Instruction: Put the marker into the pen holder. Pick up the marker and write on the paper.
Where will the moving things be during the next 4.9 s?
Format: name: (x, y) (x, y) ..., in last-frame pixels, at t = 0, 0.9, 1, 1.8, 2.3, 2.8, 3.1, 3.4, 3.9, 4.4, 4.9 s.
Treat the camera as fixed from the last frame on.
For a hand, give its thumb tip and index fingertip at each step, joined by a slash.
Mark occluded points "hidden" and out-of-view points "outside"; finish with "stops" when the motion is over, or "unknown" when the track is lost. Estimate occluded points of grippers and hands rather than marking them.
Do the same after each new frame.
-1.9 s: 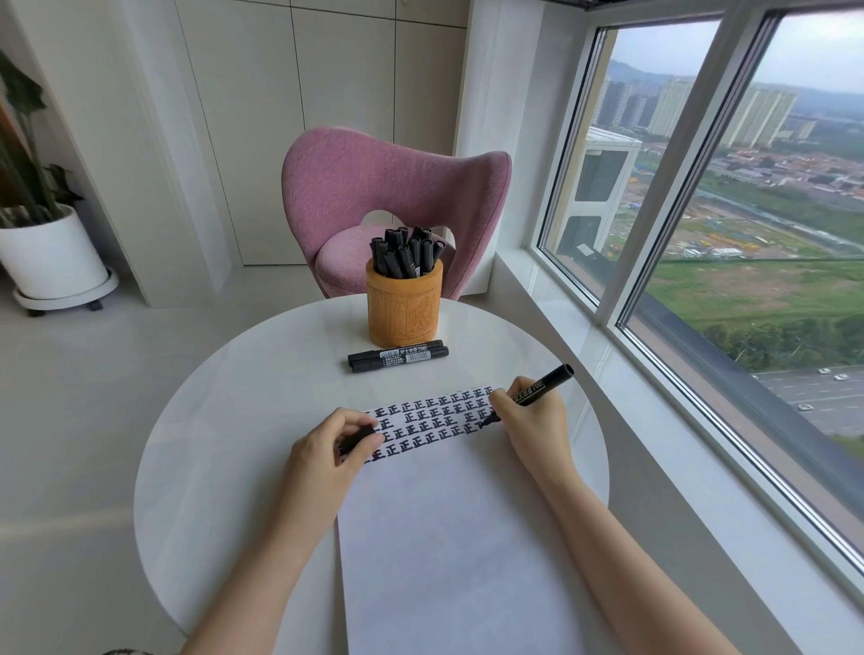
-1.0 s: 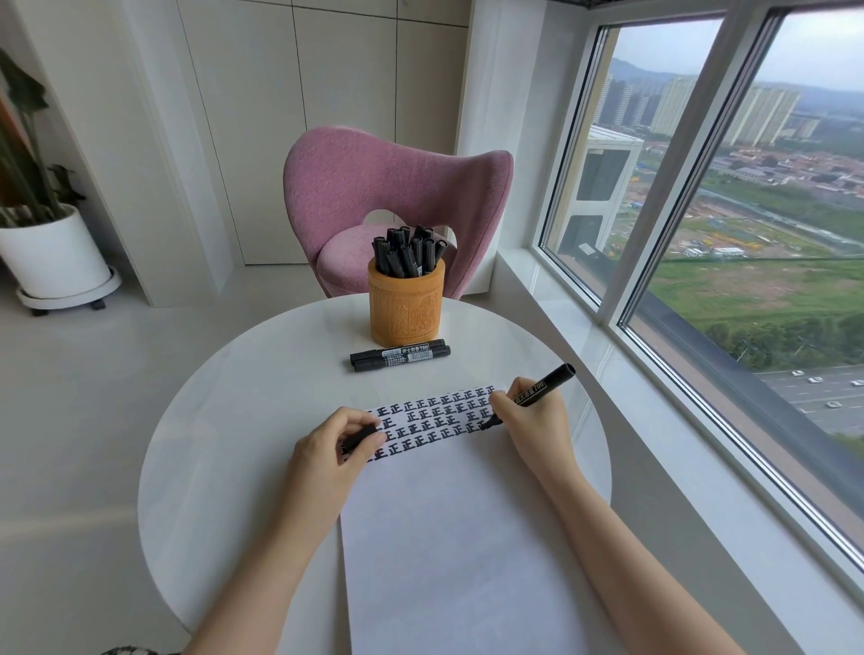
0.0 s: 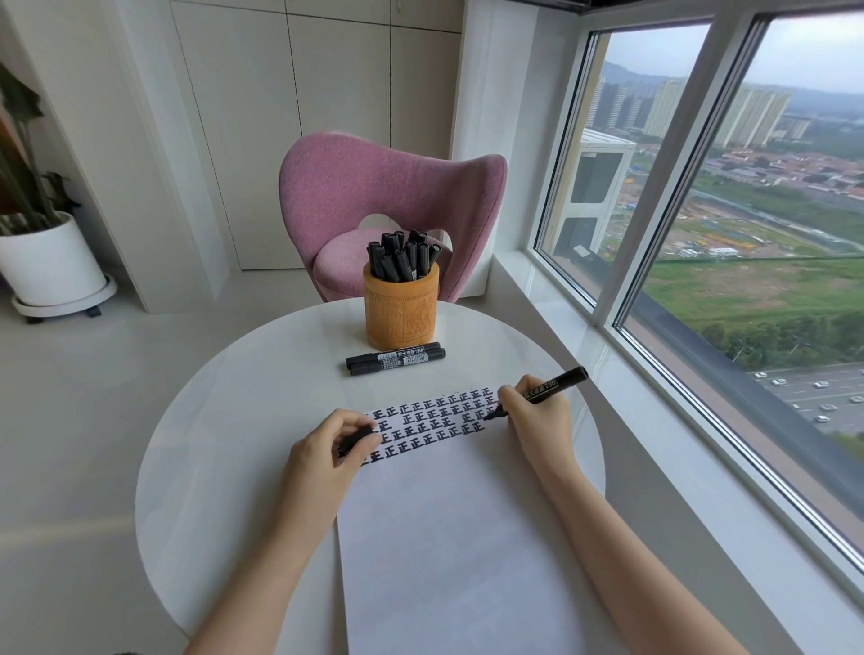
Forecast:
black marker: (537, 392) (463, 388) (447, 393) (402, 332) (462, 233) (438, 224) (412, 239) (406, 256) hidden hidden hidden
left hand: (377, 438)/(374, 431) (411, 427)/(397, 415) (417, 429)/(401, 420) (391, 326)/(389, 325) (395, 270)/(386, 248) (390, 263)/(375, 246) (393, 270)/(384, 243) (392, 268)/(382, 237) (383, 276)/(383, 239) (370, 319)/(373, 310) (377, 375)/(381, 363)
right hand: (502, 397)/(513, 407) (424, 379)/(448, 392) (414, 387)/(442, 403) (416, 332)/(430, 304) (450, 242)/(461, 240) (426, 238)/(437, 234) (410, 259)/(421, 256) (396, 276)/(426, 287) (417, 254)/(411, 247) (445, 297)/(433, 296) (442, 355)/(428, 358)

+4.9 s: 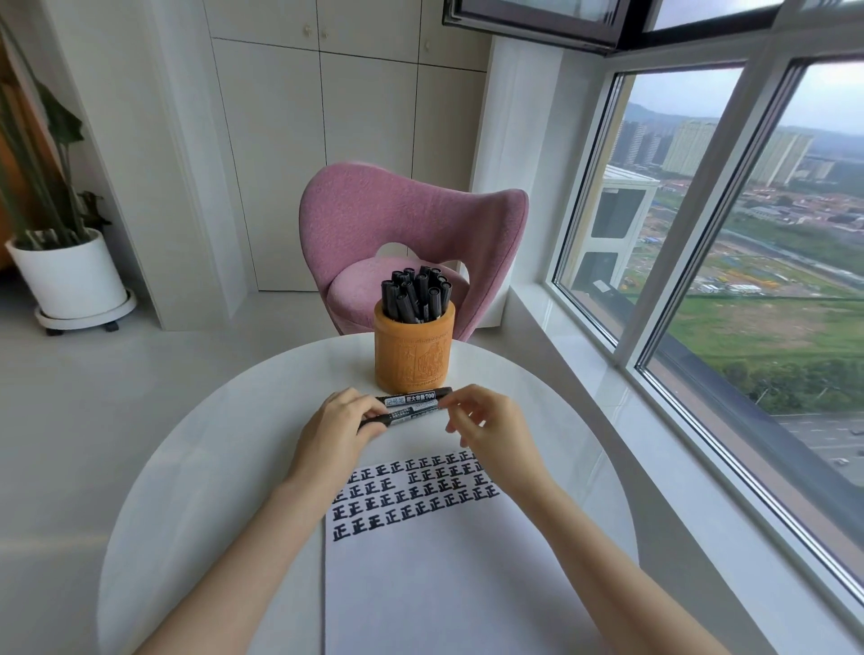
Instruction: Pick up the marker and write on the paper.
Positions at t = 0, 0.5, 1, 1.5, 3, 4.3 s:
black marker: (404, 413) (445, 431) (449, 449) (451, 468) (564, 460) (561, 460)
left hand: (383, 422)/(388, 409) (414, 447)/(424, 437) (436, 458)/(427, 484) (442, 480)/(445, 501) (387, 515)/(381, 503) (387, 517)/(381, 504)
right hand: (455, 406)/(439, 409) (435, 406)/(456, 435) (434, 432)/(453, 458) (435, 446)/(450, 474) (529, 459)/(546, 477) (521, 460)/(539, 475)

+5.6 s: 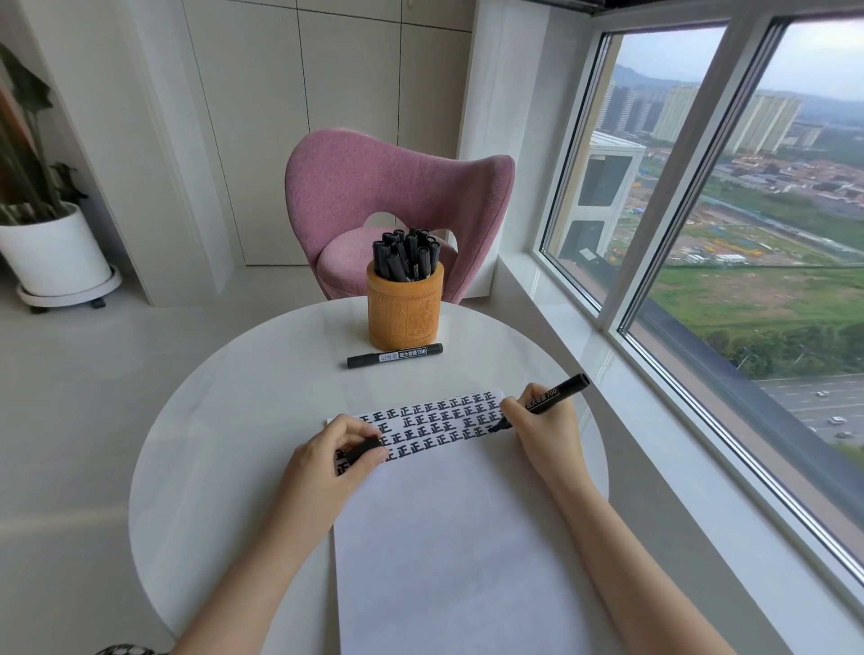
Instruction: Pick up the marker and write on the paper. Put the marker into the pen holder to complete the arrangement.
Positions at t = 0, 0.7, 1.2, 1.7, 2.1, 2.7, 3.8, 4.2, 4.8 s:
black marker: (541, 401) (541, 403) (552, 399) (506, 389) (464, 402) (429, 399) (445, 231) (414, 234) (414, 251)
left hand: (383, 454)/(378, 443) (385, 453)/(379, 441) (384, 450)/(378, 440) (382, 437)/(375, 417) (404, 439)/(390, 423) (406, 425)/(404, 410) (380, 288)/(377, 265) (387, 294)/(386, 265) (389, 303)/(379, 262)
right hand: (505, 404)/(525, 418) (506, 404)/(528, 418) (517, 404)/(535, 414) (457, 376)/(488, 397) (426, 392)/(457, 410) (389, 384)/(434, 417) (437, 239)/(464, 192) (413, 215)/(412, 197) (425, 248)/(429, 248)

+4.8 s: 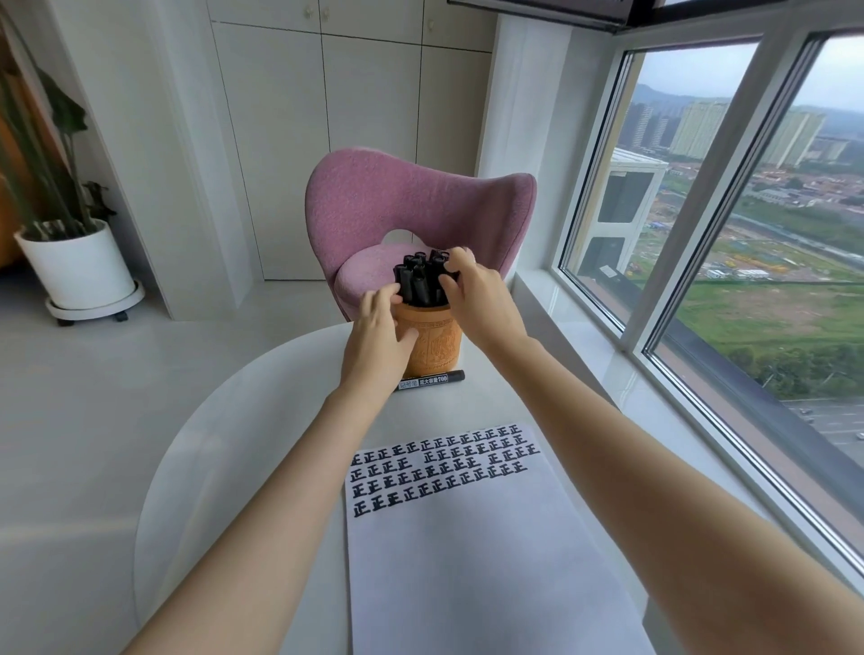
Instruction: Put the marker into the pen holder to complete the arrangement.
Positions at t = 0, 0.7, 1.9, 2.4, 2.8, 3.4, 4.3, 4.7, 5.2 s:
black marker: (419, 381) (419, 381) (483, 429) (532, 423) (590, 439) stops
left hand: (411, 329)/(401, 287) (388, 371)/(383, 359) (467, 441)/(468, 464) (470, 468)/(461, 463) (510, 505)/(519, 483) (532, 517)/(531, 475) (531, 520)/(528, 481) stops
right hand: (449, 273)/(453, 272) (473, 312)/(474, 291) (455, 421)/(487, 442) (510, 405)/(496, 421) (537, 410)/(571, 446) (561, 430)/(577, 454) (556, 433)/(568, 453) stops

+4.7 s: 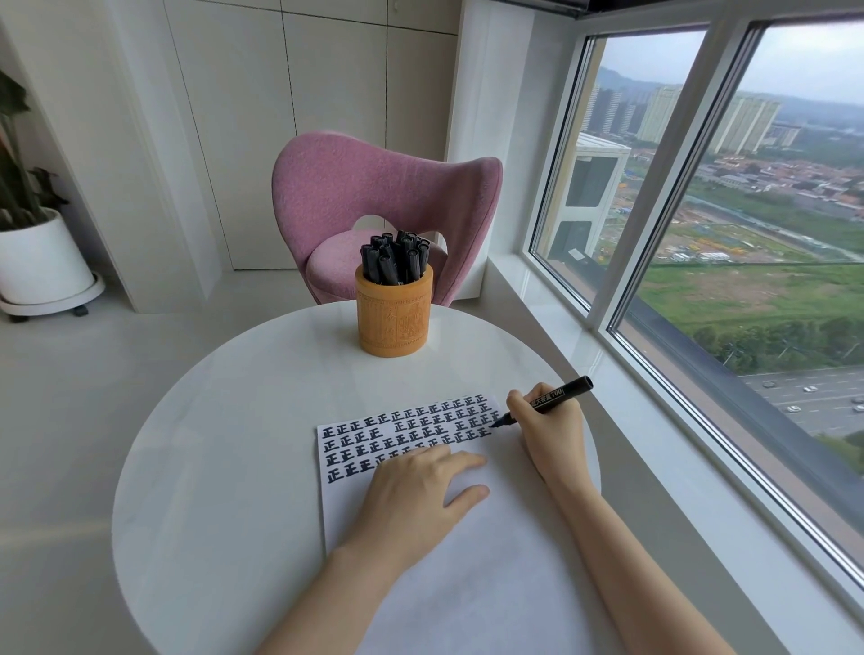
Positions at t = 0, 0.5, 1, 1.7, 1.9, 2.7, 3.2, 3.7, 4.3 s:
black marker: (543, 402) (547, 403) (547, 403) (547, 405) (545, 405) (556, 402) (556, 392) (500, 390) (454, 409)
left hand: (492, 474)/(490, 441) (491, 475)/(489, 442) (492, 475)/(491, 440) (491, 474)/(490, 440) (491, 474)/(490, 440) (493, 473)/(492, 437) (453, 449)/(463, 429) (423, 434)/(411, 420) (428, 438)/(415, 427)
right hand: (514, 400)/(524, 414) (519, 403)/(529, 415) (519, 401)/(532, 417) (516, 404)/(528, 417) (515, 404)/(526, 417) (527, 401)/(543, 416) (526, 367)/(526, 393) (468, 370)/(496, 400) (427, 392)/(459, 419)

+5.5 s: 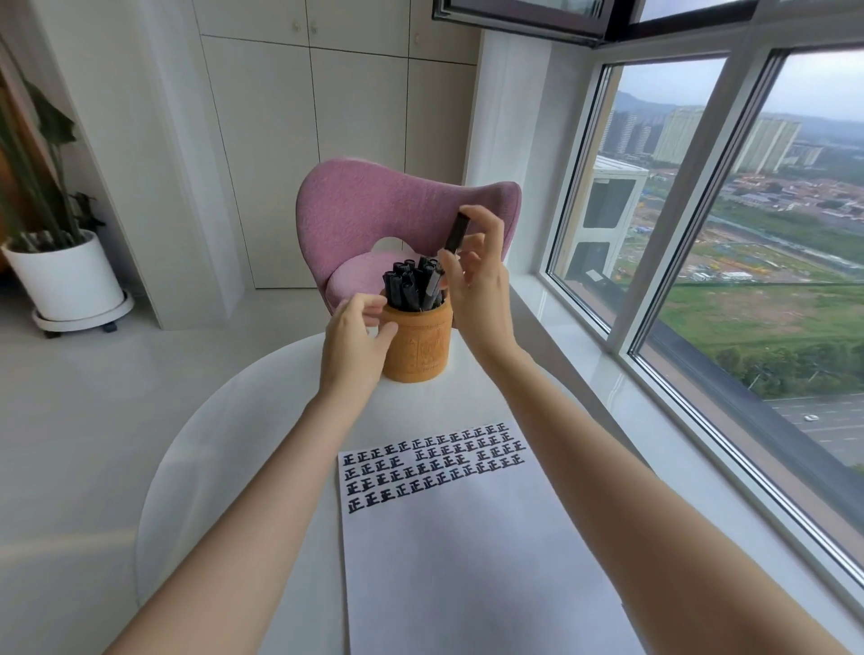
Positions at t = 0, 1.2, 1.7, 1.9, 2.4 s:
black marker: (450, 250) (428, 268) (437, 261) (435, 269) (433, 283)
left hand: (390, 325)/(385, 303) (381, 285)/(386, 280) (400, 256)/(398, 253) (389, 258)/(397, 249) (388, 269)/(394, 257)
right hand: (447, 253)/(459, 210) (429, 254)/(434, 244) (438, 242)/(445, 227) (437, 255)/(444, 245) (428, 297)/(429, 277)

